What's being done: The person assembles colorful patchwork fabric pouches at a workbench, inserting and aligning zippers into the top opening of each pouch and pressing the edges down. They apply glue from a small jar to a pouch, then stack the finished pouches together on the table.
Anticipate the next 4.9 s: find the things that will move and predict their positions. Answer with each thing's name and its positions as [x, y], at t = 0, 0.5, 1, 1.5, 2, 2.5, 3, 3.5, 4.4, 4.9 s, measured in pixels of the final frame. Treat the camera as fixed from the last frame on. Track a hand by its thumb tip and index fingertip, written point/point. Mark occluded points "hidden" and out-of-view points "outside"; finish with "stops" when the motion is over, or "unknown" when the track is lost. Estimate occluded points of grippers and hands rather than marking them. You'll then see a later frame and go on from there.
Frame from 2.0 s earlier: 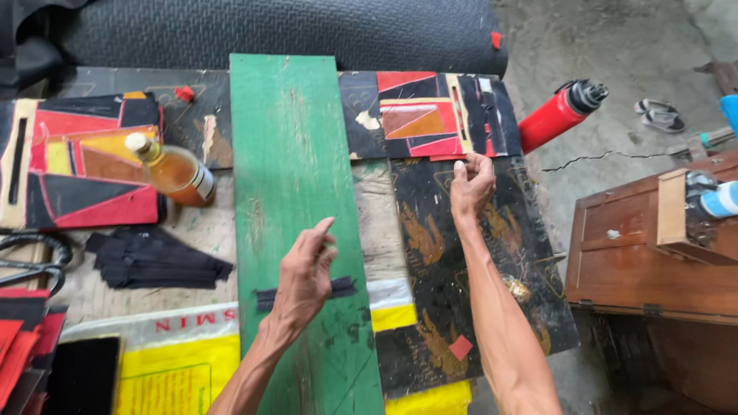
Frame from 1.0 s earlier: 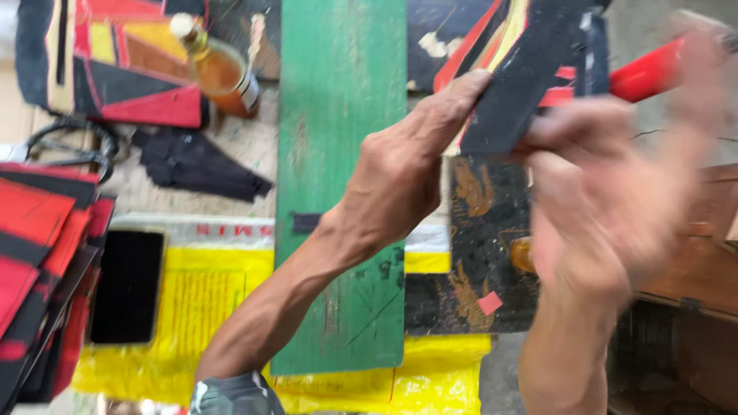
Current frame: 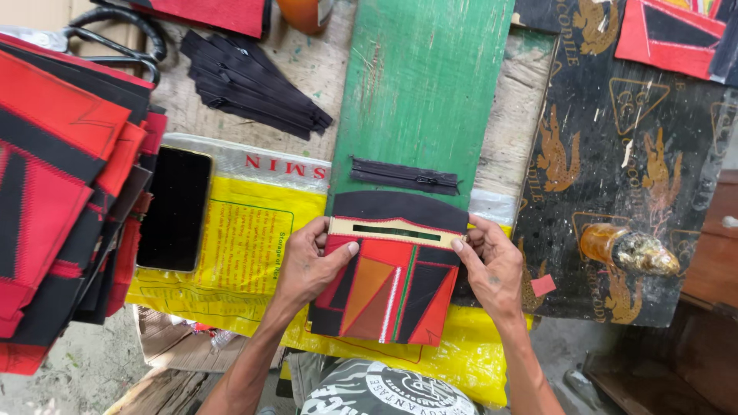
patchwork pouch panel with beige slotted strip: [389, 270] [397, 254] [406, 204] [404, 205] [404, 204] [406, 202] [405, 204] [404, 204] [400, 204] [397, 205]
left hand: [355, 247]/[353, 230] [367, 240]/[361, 218] [377, 184]/[368, 167] [377, 184]/[366, 174] [377, 185]/[366, 175] [378, 185]/[368, 172] [379, 174]/[361, 176] [379, 170]/[355, 174] [334, 164]/[342, 154] [335, 161]/[338, 140]
right hand: [456, 242]/[466, 216] [461, 230]/[473, 217] [463, 175]/[479, 160] [461, 176]/[476, 162] [460, 177]/[476, 163] [461, 177]/[482, 156] [447, 181]/[455, 173] [444, 182]/[448, 172] [438, 182]/[438, 163] [427, 181]/[427, 163]

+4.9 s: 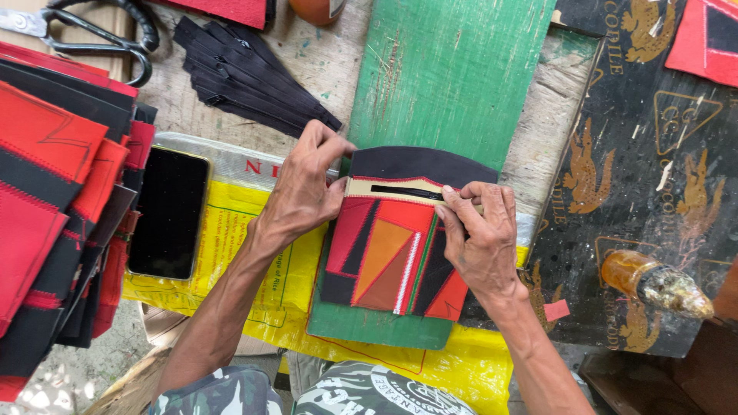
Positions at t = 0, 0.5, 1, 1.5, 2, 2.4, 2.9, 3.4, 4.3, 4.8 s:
left hand: [343, 179]/[347, 157] [343, 179]/[343, 142] [343, 179]/[343, 138] [340, 178]/[341, 139] [337, 178]/[340, 137] [336, 178]/[339, 138] [335, 176]/[338, 137] [335, 174]/[338, 138] [352, 177]/[335, 138] [354, 177]/[353, 164]
right hand: [443, 206]/[445, 188] [431, 205]/[416, 189] [417, 205]/[410, 186] [406, 199]/[392, 185] [382, 191]/[389, 183] [381, 191]/[374, 181] [373, 195]/[371, 176] [372, 193]/[366, 178] [386, 191]/[381, 180] [398, 202]/[400, 175]

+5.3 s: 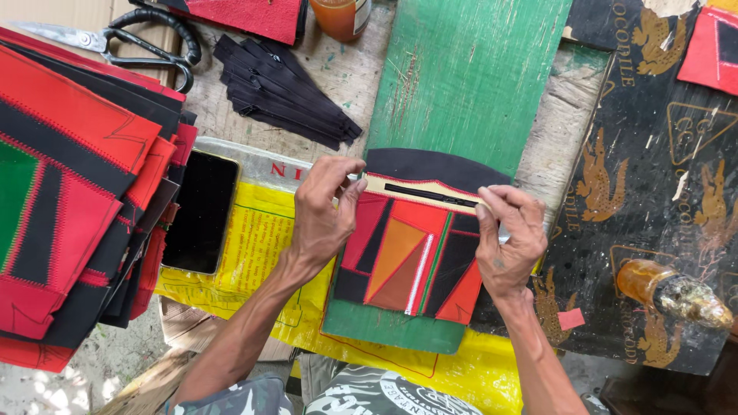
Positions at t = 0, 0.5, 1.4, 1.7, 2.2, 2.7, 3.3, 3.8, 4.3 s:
patchwork pouch panel with beige slotted strip: [419, 235] [420, 235] [420, 251] [421, 262] [450, 282] [445, 193] [443, 180] [445, 185] [450, 170]
black zipper: [429, 195] [429, 195] [429, 195] [435, 213] [455, 247] [429, 232] [428, 221] [432, 228] [440, 218]
left hand: [361, 180]/[359, 163] [418, 210]/[433, 186] [369, 184]/[371, 162] [379, 199]/[369, 171] [358, 231]/[366, 203] [360, 280]/[368, 264] [413, 282]/[414, 246] [395, 229]/[389, 214] [438, 213]/[433, 176]
right hand: [480, 204]/[484, 191] [462, 207]/[466, 194] [477, 217]/[511, 179] [491, 215]/[513, 198] [526, 277]/[563, 222] [486, 300]/[484, 290] [463, 283]/[465, 272] [493, 257]/[510, 244] [455, 216]/[501, 190]

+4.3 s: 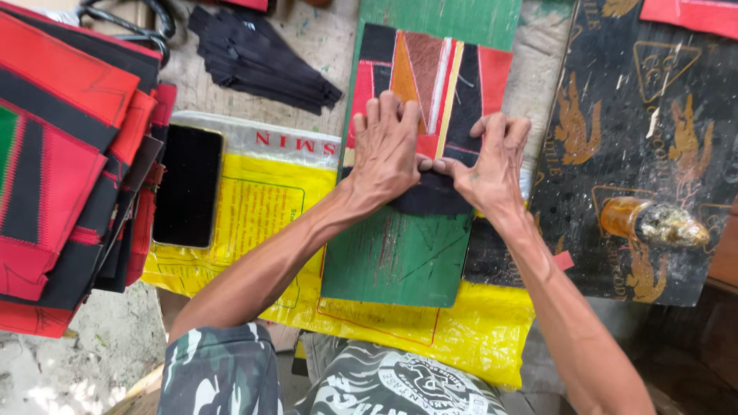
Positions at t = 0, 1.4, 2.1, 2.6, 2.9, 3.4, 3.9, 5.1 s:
patchwork pouch panel with beige slotted strip: [429, 116] [427, 125] [433, 125] [429, 124] [428, 127] [427, 127] [429, 152] [416, 236]
black zipper: [424, 169] [413, 172] [437, 171] [410, 172] [410, 173] [402, 175] [409, 187] [419, 190]
left hand: [421, 161]/[413, 121] [363, 156]/[359, 125] [437, 180]/[440, 134] [362, 166]/[359, 129] [362, 165]/[356, 131] [348, 114]/[354, 108] [337, 198]/[346, 179] [370, 195]/[356, 172]
right hand: [439, 163]/[479, 130] [471, 180]/[478, 152] [448, 190]/[477, 156] [457, 193]/[473, 160] [456, 190]/[461, 172] [448, 228]/[460, 183] [502, 224]/[489, 212] [469, 196]/[483, 160]

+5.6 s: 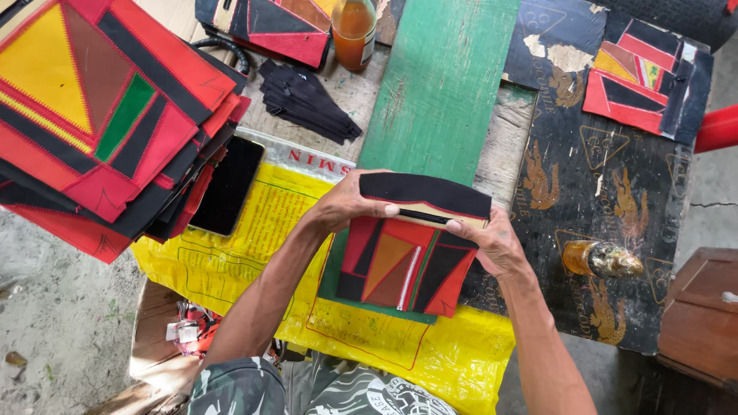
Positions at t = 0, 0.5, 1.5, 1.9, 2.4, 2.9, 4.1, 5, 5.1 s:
patchwork pouch panel with silver slotted strip: [648, 78] [648, 78] [648, 78] [648, 78] [648, 78] [648, 78] [648, 78] [679, 57] [678, 57]
black zipper: [422, 216] [420, 210] [415, 209] [403, 203] [400, 206] [414, 201] hidden hidden hidden
black zipper: [677, 97] [677, 97] [677, 97] [677, 97] [677, 97] [677, 97] [677, 97] [693, 77] [693, 77]
left hand: [397, 214]/[406, 192] [385, 197]/[381, 185] [380, 208]/[374, 181] [426, 212]/[457, 171] [420, 214]/[436, 185] [378, 202]/[391, 167] [267, 133]/[252, 106] [390, 166]/[389, 155] [397, 166]/[397, 160]
right hand: [450, 226]/[450, 197] [454, 218]/[458, 198] [453, 218]/[456, 192] [447, 208]/[449, 194] [441, 200]/[445, 189] [457, 194]/[456, 184] [705, 134]/[714, 125] [686, 89]/outside [683, 84]/outside

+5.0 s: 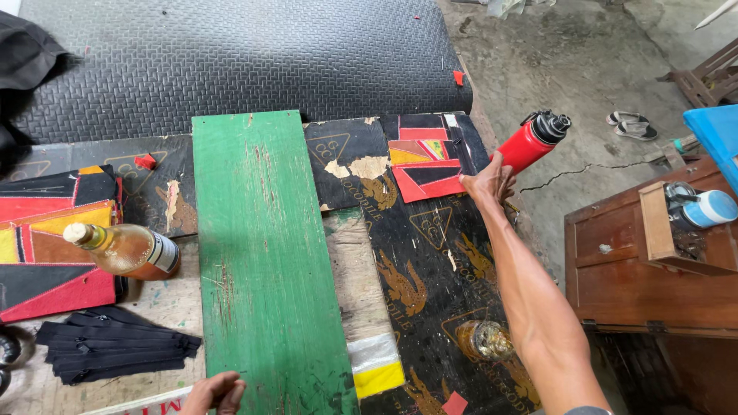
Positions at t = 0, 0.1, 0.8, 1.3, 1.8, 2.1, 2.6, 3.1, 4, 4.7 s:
patchwork pouch panel with silver slotted strip: [436, 154] [435, 154] [448, 107] [293, 299] [291, 307] [279, 320] [268, 285] stops
black zipper: [461, 150] [461, 150] [445, 98] [302, 256] [272, 272] [309, 299] [322, 383] [299, 377] [297, 369] [283, 379]
left hand: [242, 373]/[234, 363] [250, 368]/[245, 362] [338, 275]/[332, 253] [209, 365]/[192, 347] [274, 358]/[259, 332] [241, 355]/[237, 336] [255, 360]/[243, 335] outside/[251, 402] [271, 389]/[269, 381] [237, 410]/[231, 403]
right hand: [456, 175]/[498, 143] [452, 173]/[496, 140] [458, 119]/[516, 48] [327, 282]/[320, 260] [247, 292]/[243, 280] [261, 337]/[258, 286] [313, 396]/[317, 378] [298, 398]/[298, 387] [301, 382]/[295, 375] [284, 395]/[279, 389]

